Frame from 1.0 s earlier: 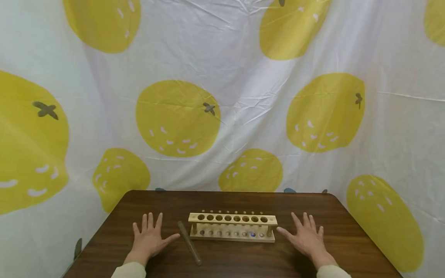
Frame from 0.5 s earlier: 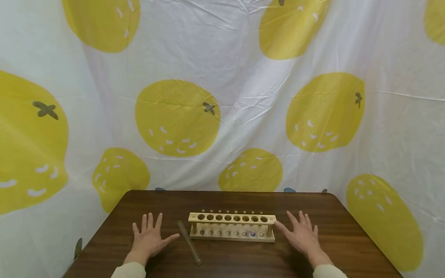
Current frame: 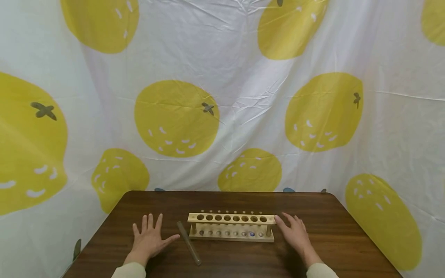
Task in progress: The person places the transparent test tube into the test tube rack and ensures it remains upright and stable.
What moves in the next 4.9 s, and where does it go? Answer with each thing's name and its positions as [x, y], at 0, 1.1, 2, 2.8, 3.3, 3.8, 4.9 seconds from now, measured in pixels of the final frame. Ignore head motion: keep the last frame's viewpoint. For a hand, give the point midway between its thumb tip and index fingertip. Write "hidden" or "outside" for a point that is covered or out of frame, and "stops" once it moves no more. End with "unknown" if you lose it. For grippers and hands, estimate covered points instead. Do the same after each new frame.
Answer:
transparent glass test tube: [189, 243] [189, 243] [189, 243] [189, 243] [189, 243] [189, 243] [170, 244]

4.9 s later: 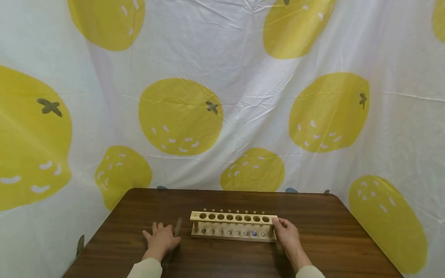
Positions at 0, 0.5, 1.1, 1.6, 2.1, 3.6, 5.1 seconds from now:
transparent glass test tube: [172, 242] [172, 239] [170, 232] [168, 228] [170, 216] [199, 195] [202, 212]
left hand: [182, 229] [180, 231] [177, 226] [176, 218] [179, 205] [204, 187] [207, 207]

